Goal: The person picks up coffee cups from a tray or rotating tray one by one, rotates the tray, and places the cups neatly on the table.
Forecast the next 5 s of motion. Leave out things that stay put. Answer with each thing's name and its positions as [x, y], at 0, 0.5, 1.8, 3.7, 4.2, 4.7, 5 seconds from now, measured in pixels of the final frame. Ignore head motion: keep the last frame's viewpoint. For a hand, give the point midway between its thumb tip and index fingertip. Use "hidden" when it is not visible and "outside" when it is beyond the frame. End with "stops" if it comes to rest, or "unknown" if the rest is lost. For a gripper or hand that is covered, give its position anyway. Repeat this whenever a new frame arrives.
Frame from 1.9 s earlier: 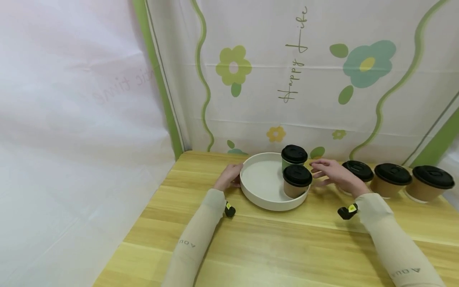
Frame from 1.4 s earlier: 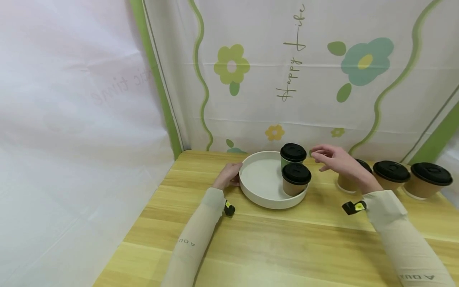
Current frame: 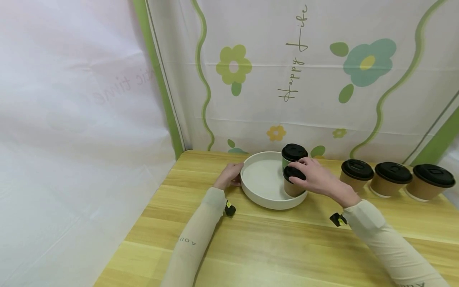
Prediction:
brown paper coffee cup with black lid: [294, 181] [294, 181] [326, 176] hidden hidden [430, 205] [430, 205]
right hand: [292, 173] [292, 173] [327, 165] unknown

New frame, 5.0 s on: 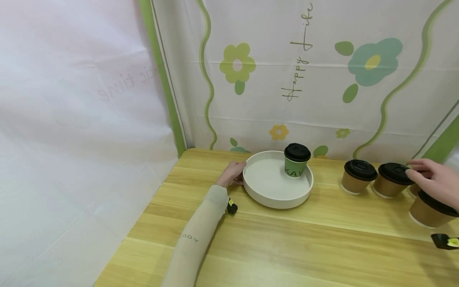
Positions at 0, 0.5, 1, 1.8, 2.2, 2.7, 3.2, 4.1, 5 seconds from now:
left hand: [247, 167] [248, 168] [247, 168] [247, 167] [247, 167] [247, 167] [247, 167] [255, 160] [266, 196]
right hand: [413, 166] [388, 162] [356, 167] [323, 170] [317, 170] [314, 169] stops

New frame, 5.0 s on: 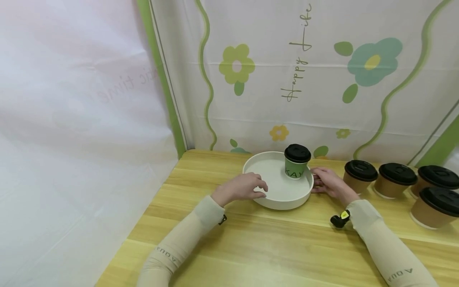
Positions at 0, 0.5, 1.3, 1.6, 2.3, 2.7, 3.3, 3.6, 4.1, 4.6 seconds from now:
left hand: [266, 197] [262, 200] [254, 194] [264, 194] [272, 203] [268, 201] [261, 198] [274, 202] [279, 204] [267, 201]

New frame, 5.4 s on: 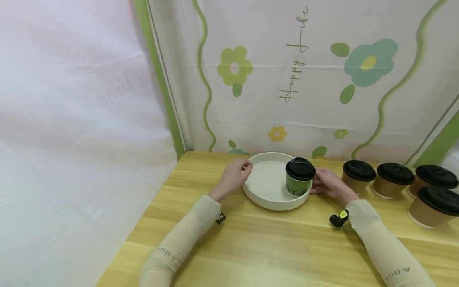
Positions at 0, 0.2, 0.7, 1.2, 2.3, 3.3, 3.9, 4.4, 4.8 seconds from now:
green paper coffee cup with black lid: [299, 177] [299, 177] [299, 177] [299, 177] [299, 177] [300, 176] [298, 177] [304, 168] [321, 168]
left hand: [253, 168] [244, 159] [240, 161] [243, 166] [246, 171] stops
right hand: [309, 172] [309, 172] [310, 172] [310, 172] [315, 152] [294, 162] [291, 168] [305, 156] [322, 154]

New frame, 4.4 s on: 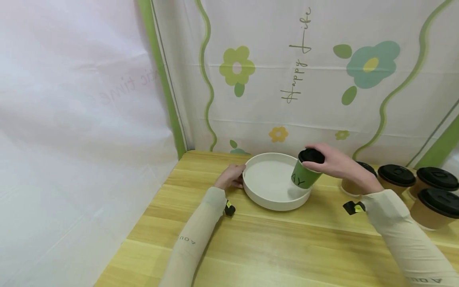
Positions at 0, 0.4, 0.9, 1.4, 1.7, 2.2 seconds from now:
green paper coffee cup with black lid: [308, 168] [324, 169] [349, 184] [372, 196] [382, 198] hidden
right hand: [306, 156] [323, 155] [347, 168] [370, 176] [380, 179] unknown

